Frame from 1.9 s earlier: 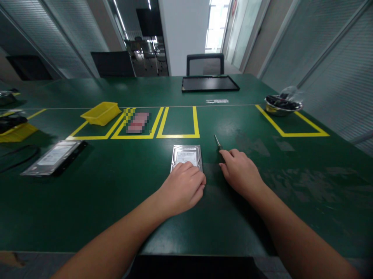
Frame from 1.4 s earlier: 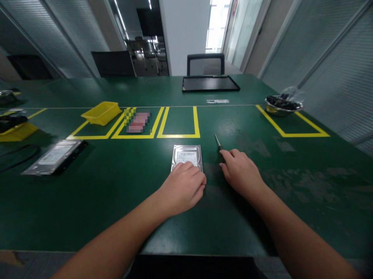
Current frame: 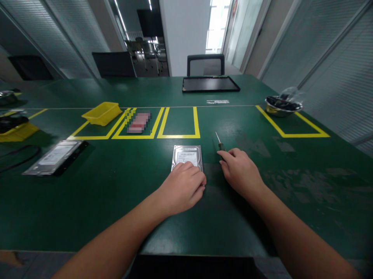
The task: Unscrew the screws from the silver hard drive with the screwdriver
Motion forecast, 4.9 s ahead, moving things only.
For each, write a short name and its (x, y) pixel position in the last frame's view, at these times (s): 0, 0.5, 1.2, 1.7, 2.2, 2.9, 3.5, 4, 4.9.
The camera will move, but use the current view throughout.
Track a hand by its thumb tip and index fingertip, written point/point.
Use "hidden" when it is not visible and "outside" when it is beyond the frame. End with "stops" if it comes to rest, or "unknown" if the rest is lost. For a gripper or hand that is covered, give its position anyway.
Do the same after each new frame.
left hand: (203, 187)/(203, 186) (203, 187)/(203, 186) (211, 188)/(211, 189) (211, 186)/(208, 188) (207, 184)/(206, 184) (204, 184)/(202, 185) stops

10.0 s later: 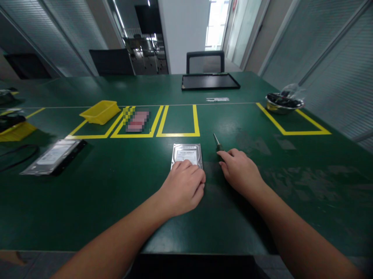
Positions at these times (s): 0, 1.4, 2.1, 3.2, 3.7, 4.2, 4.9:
green and yellow screwdriver: (219, 146) (246, 122) (242, 149) (224, 166) (224, 166) (222, 168) (220, 167)
right hand: (223, 162)/(219, 153) (273, 125)/(264, 124) (280, 125)/(256, 131) (242, 149)/(229, 148) (241, 150)/(229, 150) (238, 153)/(227, 151) (232, 150)/(223, 150)

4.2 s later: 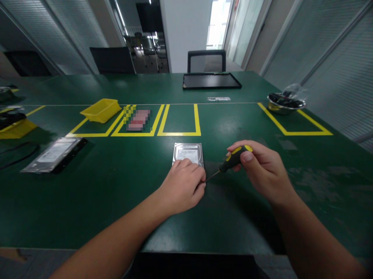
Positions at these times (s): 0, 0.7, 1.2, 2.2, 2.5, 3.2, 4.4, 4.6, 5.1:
green and yellow screwdriver: (224, 167) (222, 166) (218, 170) (211, 166) (213, 158) (212, 161) (209, 164) (209, 164) (209, 168)
left hand: (204, 184)/(203, 183) (204, 185)/(203, 184) (205, 186)/(203, 184) (202, 184)/(199, 184) (203, 183)/(201, 184) (202, 184)/(201, 183) (204, 183)/(207, 177) stops
right hand: (240, 152)/(229, 150) (235, 150)/(225, 149) (226, 164)/(219, 158) (206, 160)/(227, 160) (207, 160)/(225, 164) (212, 163)/(219, 164) (214, 170)/(218, 167) (215, 172)/(214, 167) (215, 175)/(209, 170)

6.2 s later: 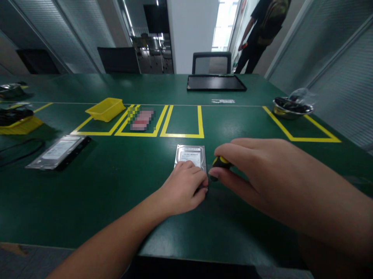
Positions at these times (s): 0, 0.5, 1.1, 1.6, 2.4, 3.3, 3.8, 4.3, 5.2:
right hand: (218, 170)/(227, 171) (218, 169)/(224, 170) (219, 176)/(220, 176) (221, 179)/(221, 180) (220, 173)/(214, 173) (220, 164)/(216, 165) (222, 168)/(220, 171) stops

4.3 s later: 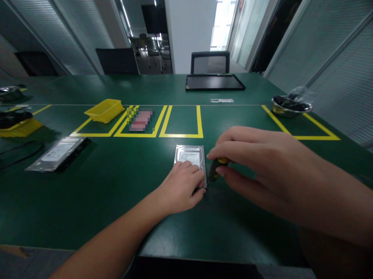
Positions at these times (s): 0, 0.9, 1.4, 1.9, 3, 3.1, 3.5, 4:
right hand: (222, 168)/(214, 169) (222, 167)/(216, 170) (222, 168)/(212, 172) (225, 164)/(206, 171) (223, 164)/(223, 164) (221, 164)/(230, 166) (207, 158)/(232, 162) (212, 157)/(233, 163)

